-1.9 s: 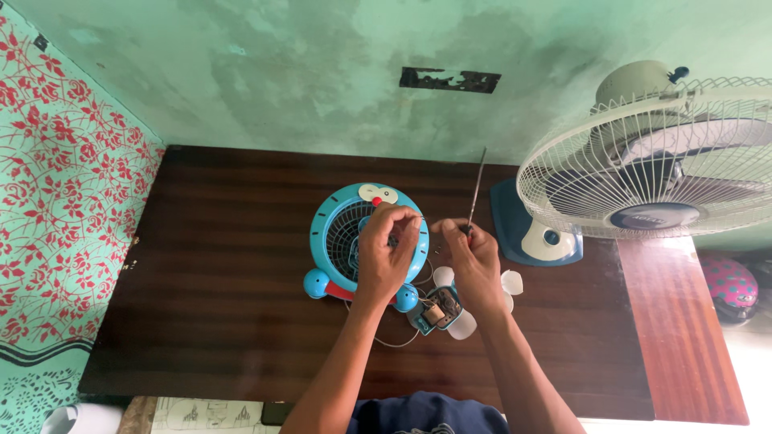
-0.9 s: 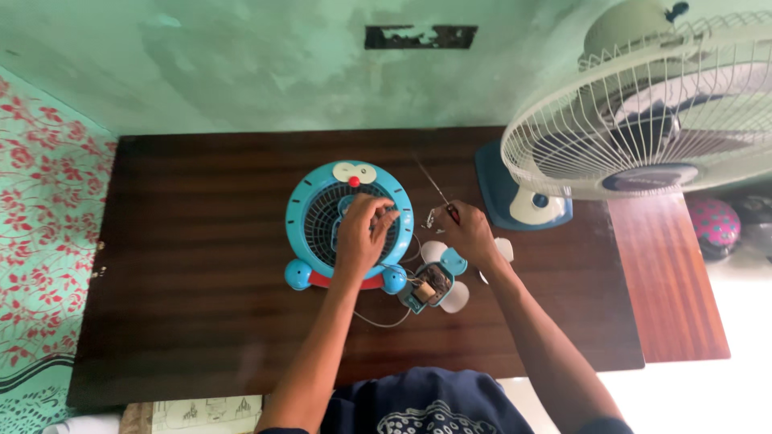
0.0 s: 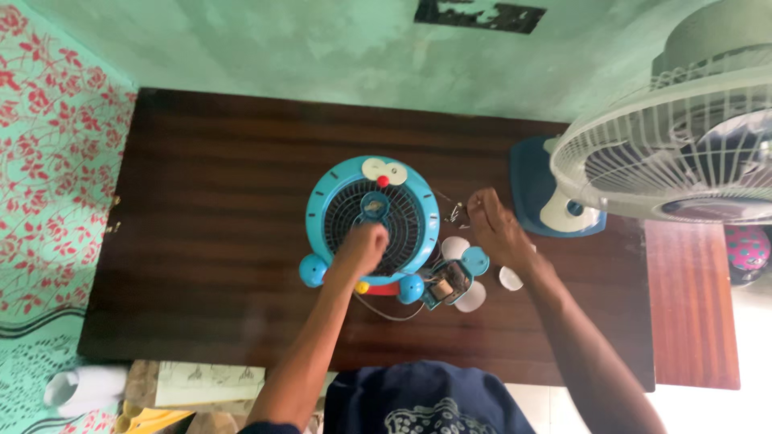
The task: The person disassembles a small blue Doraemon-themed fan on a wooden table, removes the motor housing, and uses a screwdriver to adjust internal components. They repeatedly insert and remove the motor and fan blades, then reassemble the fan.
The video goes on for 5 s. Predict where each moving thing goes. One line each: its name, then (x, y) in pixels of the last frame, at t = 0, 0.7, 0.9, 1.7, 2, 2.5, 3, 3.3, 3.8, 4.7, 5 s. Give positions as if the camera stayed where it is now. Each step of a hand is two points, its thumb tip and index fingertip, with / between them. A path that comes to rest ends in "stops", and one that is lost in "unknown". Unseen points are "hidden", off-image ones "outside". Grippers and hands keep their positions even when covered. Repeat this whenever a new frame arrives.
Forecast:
blue Doraemon fan housing: (372, 223) (368, 223) (369, 224) (365, 227) (363, 226) (363, 229) (363, 230) (367, 234) (370, 244) stops
screwdriver: (456, 204) (385, 189) (384, 190) hidden hidden hidden hidden hidden hidden hidden hidden
left hand: (384, 237)/(386, 237) (372, 202)/(378, 197) (376, 200)/(376, 201) (376, 201)/(368, 195) (379, 203)/(369, 191) (378, 209)/(375, 201) (382, 214)/(383, 209) (379, 218)/(386, 216) (385, 228)/(389, 221) (381, 224)/(386, 216) (382, 223)/(383, 212)
right hand: (473, 205)/(470, 203) (389, 193)/(394, 189) (387, 191)/(391, 182) (385, 192)/(392, 183) (384, 190)/(388, 177) (386, 198)/(390, 180) (409, 223)/(415, 224) (405, 217)/(411, 212) (388, 215)/(399, 208) (396, 219)/(378, 207) (403, 219)/(391, 203)

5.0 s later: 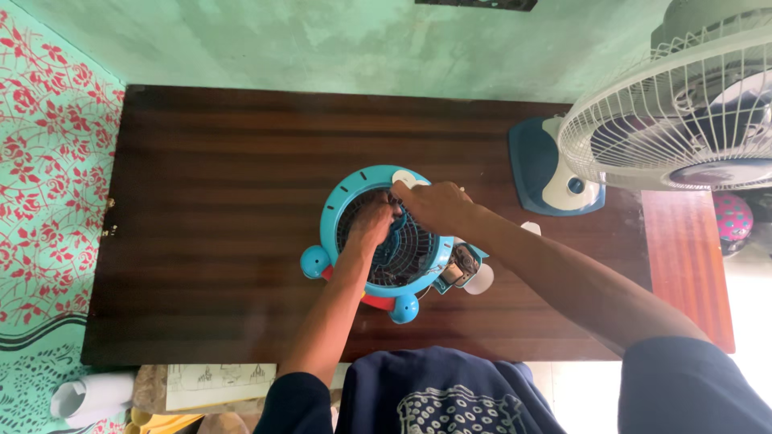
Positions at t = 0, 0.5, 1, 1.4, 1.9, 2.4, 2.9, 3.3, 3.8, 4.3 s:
blue Doraemon fan housing: (385, 234) (386, 234) (387, 234) (388, 234) (389, 235) (407, 237) (407, 237) (407, 237) (407, 237) (395, 236)
screwdriver: hidden hidden hidden hidden hidden (497, 204) (507, 210) (510, 211) (489, 195) (480, 197)
small metal nut: hidden hidden hidden hidden hidden hidden (454, 221) (470, 227) (481, 214) hidden
left hand: (391, 216)/(393, 205) (393, 217)/(392, 206) (392, 218)/(395, 214) (391, 215)/(394, 208) (397, 216)/(395, 216) (412, 209)/(412, 211) (452, 222)/(453, 219) (469, 230)/(471, 227) (448, 196)/(450, 187) (349, 210)/(329, 188)
right hand: (420, 210)/(407, 194) (415, 216)/(410, 194) (426, 210)/(409, 193) (423, 208)/(421, 196) (451, 212)/(442, 198) (517, 226)/(509, 214) (476, 231)/(462, 233) (475, 234)/(466, 235) (489, 209)/(490, 214) (478, 203)/(479, 204)

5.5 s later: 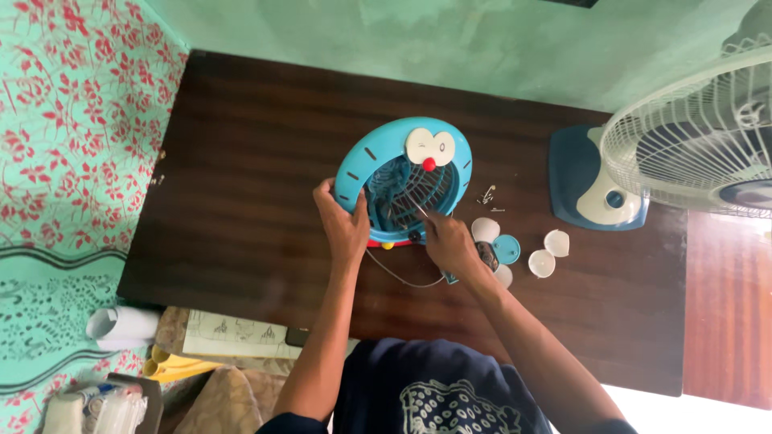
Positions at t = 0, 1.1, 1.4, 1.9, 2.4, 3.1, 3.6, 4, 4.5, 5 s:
white power cord: (413, 285) (413, 285) (413, 285) (413, 285) (413, 285) (413, 285) (413, 285) (413, 285) (413, 285) (355, 251)
left hand: (362, 188)/(336, 176) (348, 199)/(324, 185) (350, 198)/(326, 184) (364, 202)/(340, 187) (352, 210)/(334, 195) (355, 197)/(334, 186) (367, 200)/(343, 188) (371, 202)/(346, 185) (372, 201)/(347, 184) (339, 174)/(343, 163)
right hand: (428, 221)/(421, 212) (408, 211)/(411, 212) (420, 205)/(420, 201) (405, 216)/(409, 221) (402, 214)/(413, 221) (398, 209)/(409, 206) (397, 205)/(402, 197) (409, 210)/(416, 212) (400, 209)/(405, 205) (395, 205)/(406, 195)

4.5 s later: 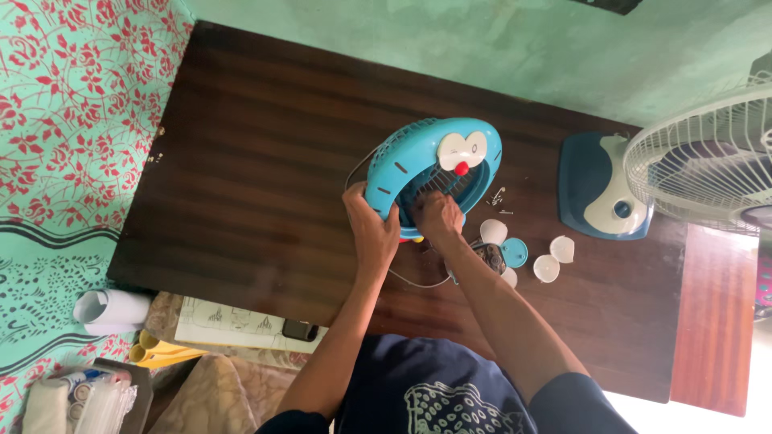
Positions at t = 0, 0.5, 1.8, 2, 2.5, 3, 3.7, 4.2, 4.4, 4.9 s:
blue Doraemon fan housing: (432, 178) (434, 179) (442, 161) (451, 172) (461, 171) (459, 177) (461, 184) (456, 191) (454, 193) (448, 196)
white power cord: (408, 282) (367, 250) (439, 284) stops
left hand: (392, 201)/(368, 183) (354, 170)/(358, 159) (406, 220)/(378, 192) (407, 213)/(391, 191) (410, 217)/(394, 192) (405, 221)/(390, 196) (401, 221)/(365, 191) (414, 225)/(370, 200) (409, 229)/(370, 202) (404, 230)/(368, 203)

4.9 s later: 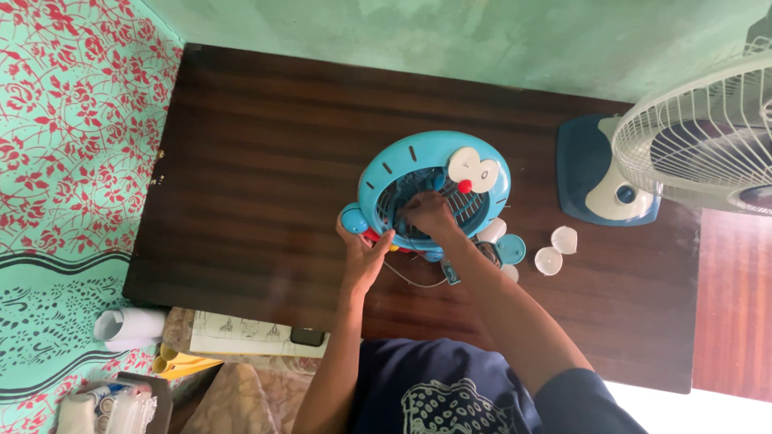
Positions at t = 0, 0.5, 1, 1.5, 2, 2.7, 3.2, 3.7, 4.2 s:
blue Doraemon fan housing: (432, 194) (429, 192) (430, 195) (437, 189) (451, 176) (440, 158) stops
screwdriver: hidden hidden hidden hidden (555, 242) (550, 246) (549, 243) (529, 232) (493, 233)
small round metal plate: hidden hidden hidden hidden hidden hidden (427, 234) (446, 227) (454, 233)
left hand: (391, 232)/(354, 207) (387, 232)/(349, 208) (387, 231)/(349, 208) (395, 222)/(355, 200) (406, 217)/(361, 199) (425, 237)/(422, 229) (430, 242)/(428, 228) (445, 236)/(440, 209) (465, 239)/(464, 219)
right hand: (402, 214)/(408, 212) (399, 240)/(402, 236) (408, 223)/(411, 224) (433, 217)/(432, 222) (537, 252)/(528, 248) (533, 261)/(526, 255) (529, 258)/(521, 252) (508, 249)/(501, 238) (473, 247)/(471, 240)

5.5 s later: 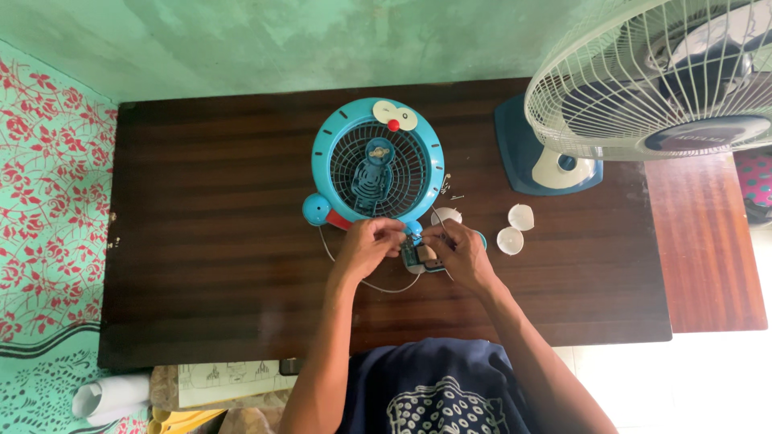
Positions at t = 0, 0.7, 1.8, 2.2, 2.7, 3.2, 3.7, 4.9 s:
blue Doraemon fan housing: (376, 163) (374, 179) (361, 197) stops
screwdriver: (442, 224) (473, 184) (435, 180) stops
small round metal plate: (388, 235) (380, 160) (359, 183) stops
left hand: (401, 236)/(403, 228) (373, 159)/(376, 160) (361, 190)/(360, 183) (362, 192)/(359, 181) (361, 192)/(362, 178) (362, 193)/(362, 177) (361, 194)/(353, 179) (359, 191)/(352, 183)
right hand: (428, 241)/(429, 239) (458, 199)/(455, 193) (417, 192)/(419, 187) stops

